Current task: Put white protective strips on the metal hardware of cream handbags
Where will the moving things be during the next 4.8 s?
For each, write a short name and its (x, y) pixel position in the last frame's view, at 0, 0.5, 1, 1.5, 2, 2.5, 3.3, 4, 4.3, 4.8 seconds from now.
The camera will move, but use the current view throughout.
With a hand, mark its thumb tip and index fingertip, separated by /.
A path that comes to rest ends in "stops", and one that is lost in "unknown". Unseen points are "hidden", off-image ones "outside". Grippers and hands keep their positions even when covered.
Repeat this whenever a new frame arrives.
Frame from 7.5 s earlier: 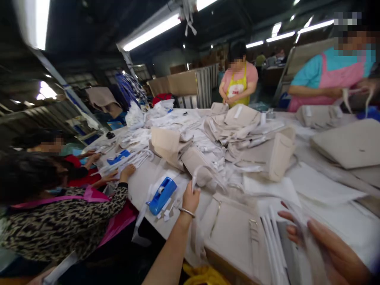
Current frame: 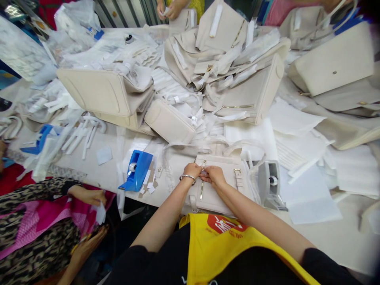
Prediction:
left hand: (202, 168)/(201, 172) (203, 164)/(202, 170) (203, 168)/(203, 169) (202, 167)/(203, 171) (201, 167)/(202, 167) (200, 168)/(203, 167) (201, 169)/(201, 169) (208, 169)/(207, 170) (210, 170)/(208, 170) unknown
right hand: (204, 168)/(205, 169) (204, 168)/(205, 168) (207, 169)/(206, 170) (206, 168)/(202, 165) (208, 168)/(207, 169) (203, 166)/(206, 167) (203, 167)/(207, 168) (209, 167)/(210, 168) (292, 191)/(290, 189) (278, 192)/(279, 192)

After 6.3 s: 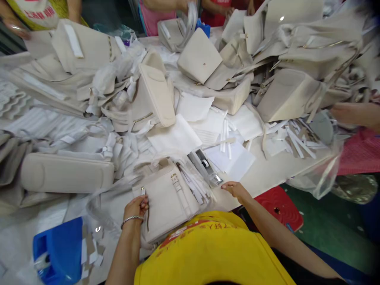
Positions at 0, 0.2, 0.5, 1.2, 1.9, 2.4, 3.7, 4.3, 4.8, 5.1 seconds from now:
small white protective wrap: (143, 193) (142, 194) (139, 197) (137, 201) (136, 198) (138, 199) (134, 205) (128, 208) (130, 210) (126, 211)
left hand: (147, 197)/(146, 197) (147, 196)/(146, 196) (141, 199)/(142, 201) (138, 204)/(142, 205) (137, 205)/(139, 197) (138, 204)/(135, 204) (136, 207)/(138, 210) (135, 208)/(135, 213) (134, 213)/(134, 208) (133, 214)/(128, 209)
right hand: (222, 186)/(222, 188) (224, 185)/(224, 188) (219, 194)/(221, 197) (133, 202)/(135, 200) (138, 199)/(135, 197) (143, 200)/(142, 193) (140, 202)/(139, 203) (135, 206)/(137, 206) (135, 206)/(137, 207) (129, 205)/(133, 209)

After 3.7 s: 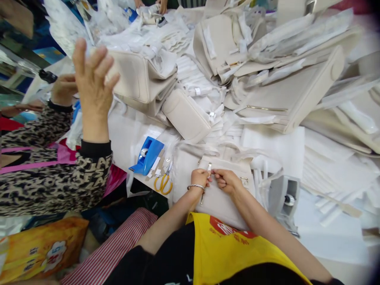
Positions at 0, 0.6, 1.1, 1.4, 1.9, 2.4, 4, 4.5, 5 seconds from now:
cream handbag with buckle and zipper: (226, 192) (226, 192) (226, 192) (226, 192) (226, 192) (226, 192) (248, 180) (361, 204) (327, 188)
left hand: (210, 172)/(211, 176) (208, 172)/(207, 176) (206, 174)/(207, 171) (206, 175)/(205, 169) (212, 174)/(207, 167) (210, 175)/(208, 175) (241, 188)/(252, 189) (296, 186)/(268, 188) (309, 152)/(315, 146)
right hand: (215, 172)/(214, 172) (210, 171)/(215, 174) (210, 171)/(213, 174) (209, 167)/(210, 173) (207, 169)/(210, 171) (258, 185)/(252, 182) unknown

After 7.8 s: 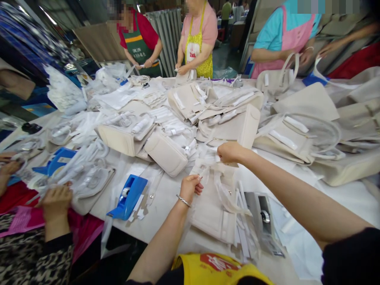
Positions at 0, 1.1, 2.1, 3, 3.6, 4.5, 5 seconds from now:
long white protective strip: (211, 153) (211, 169) (208, 182) (210, 183) (210, 184) hidden hidden
left hand: (202, 178)/(202, 179) (205, 181)/(205, 179) (205, 185)/(205, 182) (204, 186)/(206, 185) (207, 190)/(206, 187) unknown
right hand: (223, 161)/(223, 161) (217, 171)/(219, 175) (212, 182)/(211, 182) (209, 184)/(210, 186) (210, 185)/(211, 185) unknown

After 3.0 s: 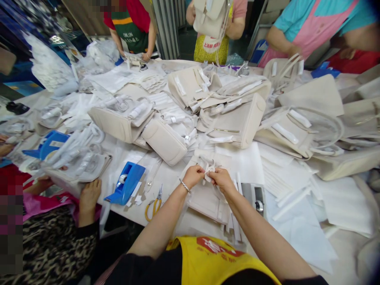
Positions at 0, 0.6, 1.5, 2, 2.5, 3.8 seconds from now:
cream handbag with buckle and zipper: (211, 192) (211, 191) hidden hidden (217, 177) (206, 192)
long white protective strip: (209, 173) (208, 174) hidden hidden (219, 174) (213, 177)

